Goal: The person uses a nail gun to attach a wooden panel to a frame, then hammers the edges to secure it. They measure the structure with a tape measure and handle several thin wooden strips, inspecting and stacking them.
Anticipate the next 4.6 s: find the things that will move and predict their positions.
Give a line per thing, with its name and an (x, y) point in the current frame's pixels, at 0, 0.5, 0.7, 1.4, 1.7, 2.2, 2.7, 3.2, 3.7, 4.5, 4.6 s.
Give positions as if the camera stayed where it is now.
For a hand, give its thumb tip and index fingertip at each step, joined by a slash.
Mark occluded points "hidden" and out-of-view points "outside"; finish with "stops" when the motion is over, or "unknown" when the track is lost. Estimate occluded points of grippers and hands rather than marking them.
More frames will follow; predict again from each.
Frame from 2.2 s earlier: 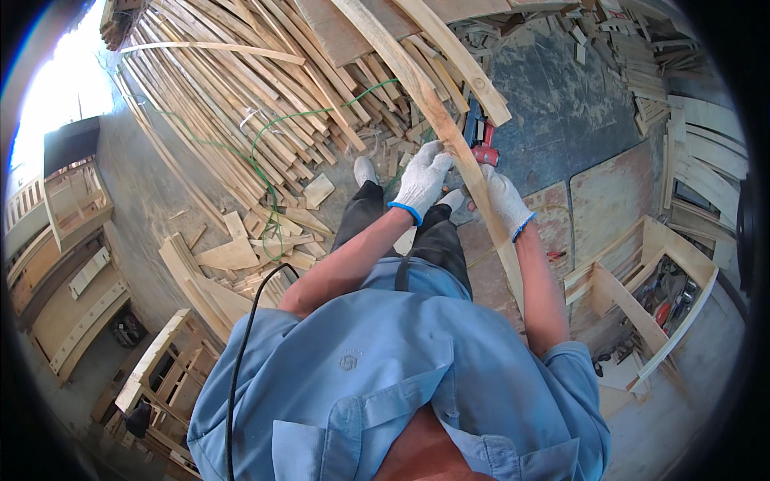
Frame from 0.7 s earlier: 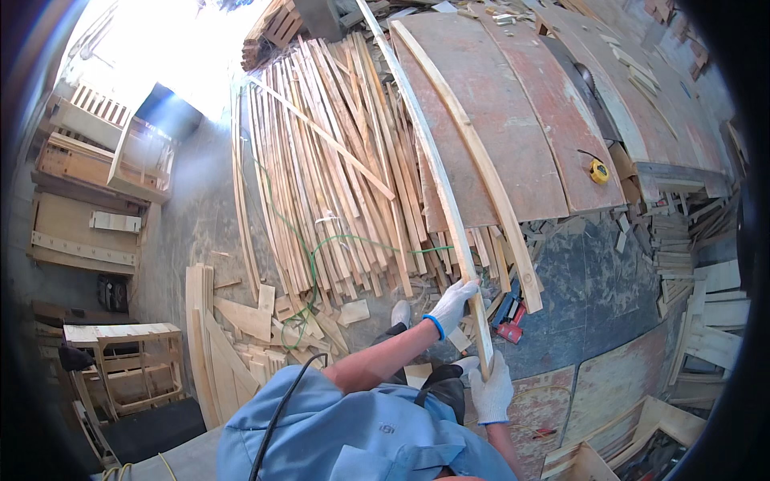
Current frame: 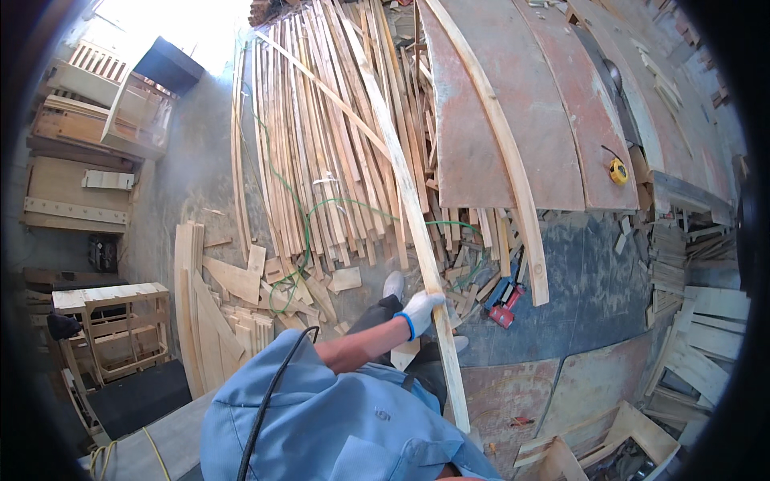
long wooden strip with a dark knot: (402, 174) (436, 157) (391, 131) (391, 131) (391, 131) (391, 131) hidden hidden hidden hidden hidden
curved thin wooden strip: (331, 96) (331, 96) (331, 96) (331, 96) (331, 96) (331, 96) (331, 96) (350, 124) (381, 136) stops
green air hose: (309, 213) (309, 213) (309, 213) (309, 213) (309, 213) (309, 213) (305, 223) (303, 227) (297, 308) (296, 261) (296, 261)
left hand: (443, 294)/(445, 292) (413, 201)/(416, 207) (379, 226)/(377, 230) (342, 415)/(339, 416) (348, 372)/(345, 376) (342, 238)/(345, 239) (307, 231)/(299, 228) (305, 233)/(303, 235) (300, 313)/(298, 315) (342, 222)/(334, 214) (344, 223)/(334, 215)
right hand: (450, 430)/(467, 428) (452, 297)/(468, 283) (467, 288)/(472, 284) (426, 289)/(432, 290) (421, 260)/(430, 262) (401, 187)/(407, 180) (404, 157)/(412, 146) (402, 159)/(410, 151) (340, 230)/(348, 223) (392, 213)/(395, 210) (394, 213)/(397, 211)

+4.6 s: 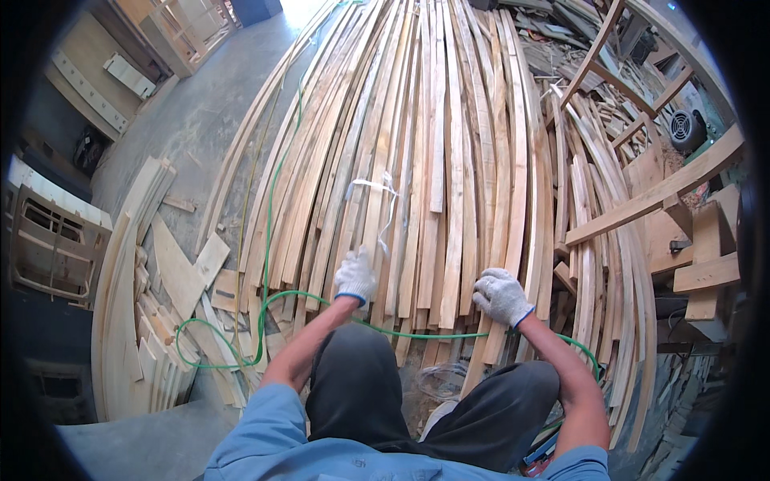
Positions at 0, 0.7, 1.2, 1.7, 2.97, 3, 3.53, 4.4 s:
pale saw-marked wooden strip: (379, 180) (395, 163) (381, 150) (393, 146) (399, 178) (399, 178) (399, 178) (378, 154)
left hand: (373, 272)/(361, 251) (381, 249)/(395, 232) (344, 227)/(392, 205) (364, 210)/(409, 191) (357, 244)/(350, 242) (350, 242)/(342, 239) (395, 271)/(376, 247) (357, 251)/(361, 245)

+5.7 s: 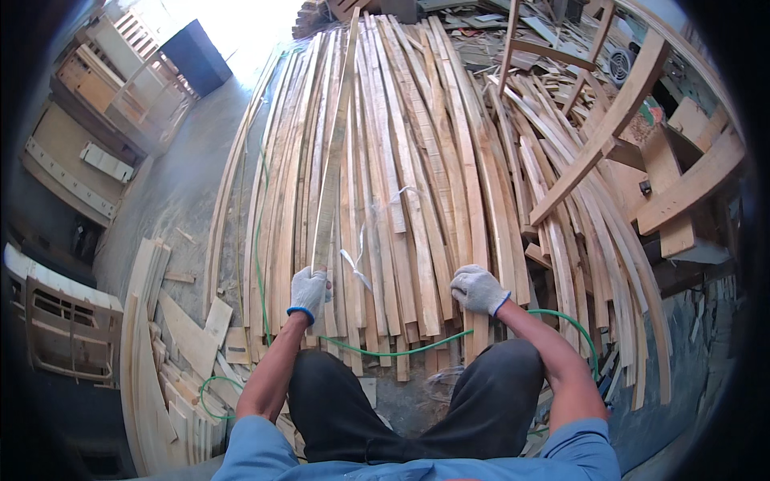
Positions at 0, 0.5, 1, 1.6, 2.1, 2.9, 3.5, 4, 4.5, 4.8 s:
pale saw-marked wooden strip: (333, 162) (418, 187) (466, 186) (467, 197) stops
pale flat wooden strip: hidden hidden hidden hidden (359, 207) (370, 218) (365, 224) (366, 211) (358, 213) (358, 214)
left hand: (325, 267)/(325, 278) (428, 271)/(430, 284) (498, 296)/(486, 296) (363, 275)/(358, 277) (368, 272)/(363, 276) (363, 243)/(366, 244) (352, 224)/(371, 225) (362, 226)/(375, 233) (373, 260)/(370, 262) (364, 275)/(353, 272)
right hand: (455, 291)/(457, 289) (479, 237)/(479, 229) (478, 246)/(486, 231) (472, 265)/(474, 251) (465, 264)/(467, 253) (474, 262)/(476, 252) stops

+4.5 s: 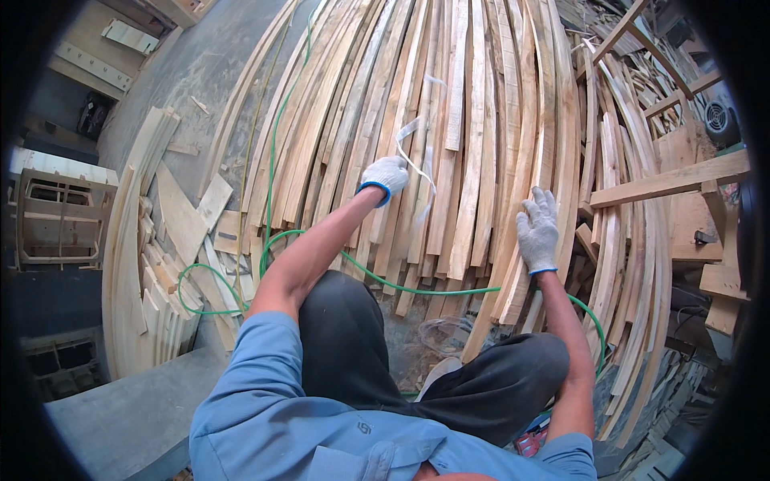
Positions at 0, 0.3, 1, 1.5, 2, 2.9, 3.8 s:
pale flat wooden strip: (401, 114) (399, 116) (402, 116) (413, 93) (407, 104) (414, 110) (426, 99)
left hand: (406, 171)/(401, 171) (390, 184)/(378, 177) (387, 178)/(386, 177) (399, 163)/(405, 166) (377, 168)/(368, 163) (404, 171)/(412, 168) (429, 130)/(450, 142)

